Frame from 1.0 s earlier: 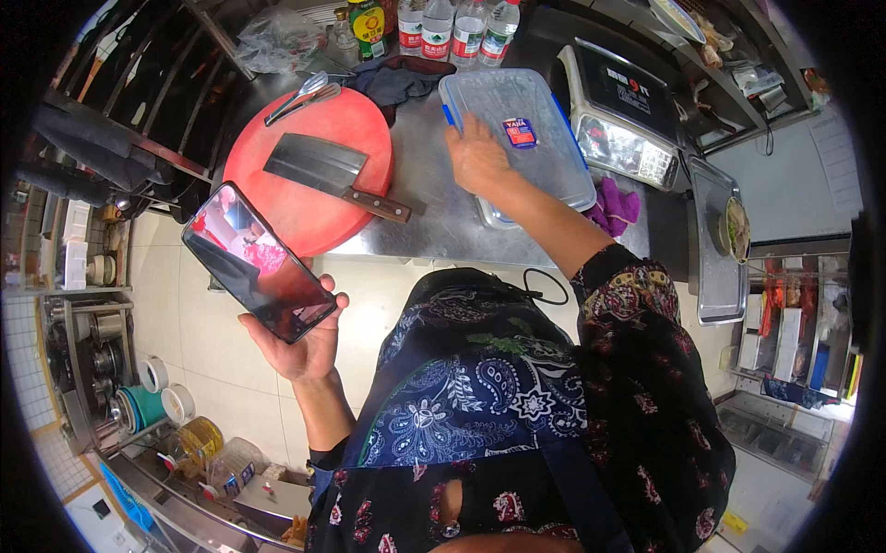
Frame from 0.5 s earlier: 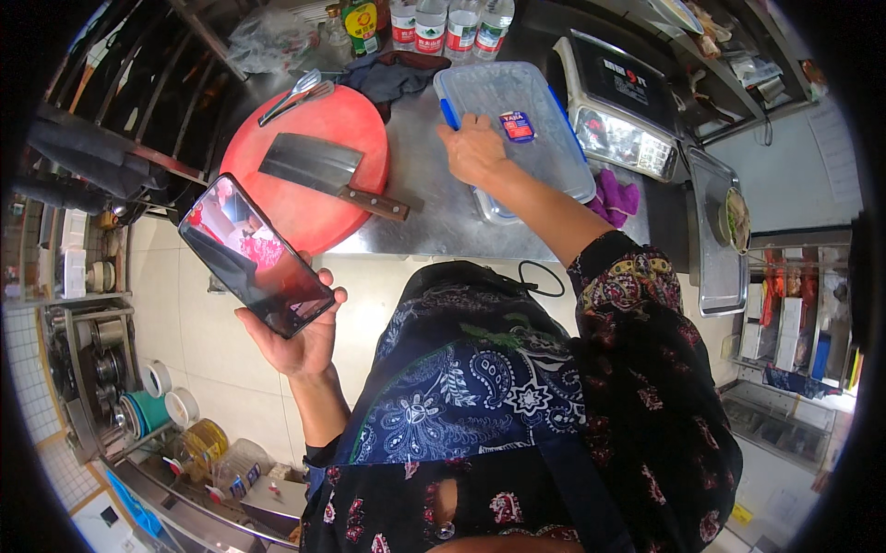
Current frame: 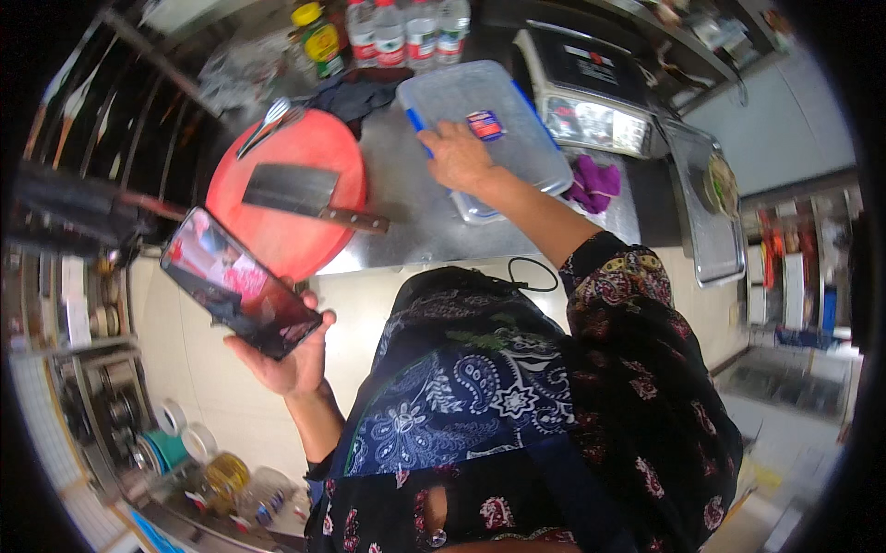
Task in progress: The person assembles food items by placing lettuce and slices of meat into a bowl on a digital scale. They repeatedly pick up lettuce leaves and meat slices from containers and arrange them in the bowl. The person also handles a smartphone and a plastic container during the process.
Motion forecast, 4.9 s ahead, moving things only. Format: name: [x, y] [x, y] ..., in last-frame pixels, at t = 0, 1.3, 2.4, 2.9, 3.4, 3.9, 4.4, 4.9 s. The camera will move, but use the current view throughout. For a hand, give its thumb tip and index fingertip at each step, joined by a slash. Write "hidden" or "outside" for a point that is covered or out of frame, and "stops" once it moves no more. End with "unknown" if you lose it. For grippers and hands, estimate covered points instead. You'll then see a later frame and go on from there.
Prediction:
smartphone with lit screen: [241, 283] [728, 316] [791, 379] [796, 397] [797, 403] [795, 417] stops
left hand: [228, 344]/[260, 277] [723, 304]/[724, 330] [794, 365]/[787, 386] [800, 386]/[793, 402] [801, 394]/[794, 408] [798, 410]/[792, 421] stops
right hand: [437, 159]/[425, 137] [575, 412]/[568, 412] [668, 439]/[663, 443] [719, 434]/[719, 434] [741, 447]/[742, 447] [751, 445]/[751, 444] [740, 463]/[740, 463] [741, 458]/[746, 454]

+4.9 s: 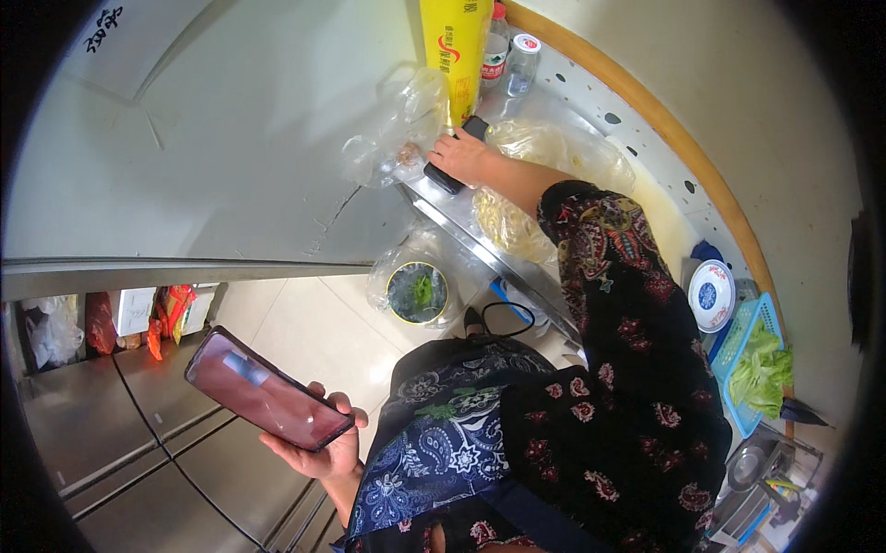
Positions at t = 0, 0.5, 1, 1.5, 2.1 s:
smartphone with lit screen: [267, 390] [277, 338] [327, 273] [503, 294] [616, 510]
smartphone with checkered case: [455, 153] [423, 164] [514, 361] [529, 475] [549, 532]
left hand: [257, 442]/[277, 383] [254, 378]/[293, 324] [272, 306]/[330, 281] [454, 297]/[494, 298] [619, 504]/[606, 511]
right hand: [459, 171]/[437, 155] [441, 181]/[422, 125] [557, 334]/[514, 313] [557, 461]/[543, 431] [550, 531]/[553, 512]

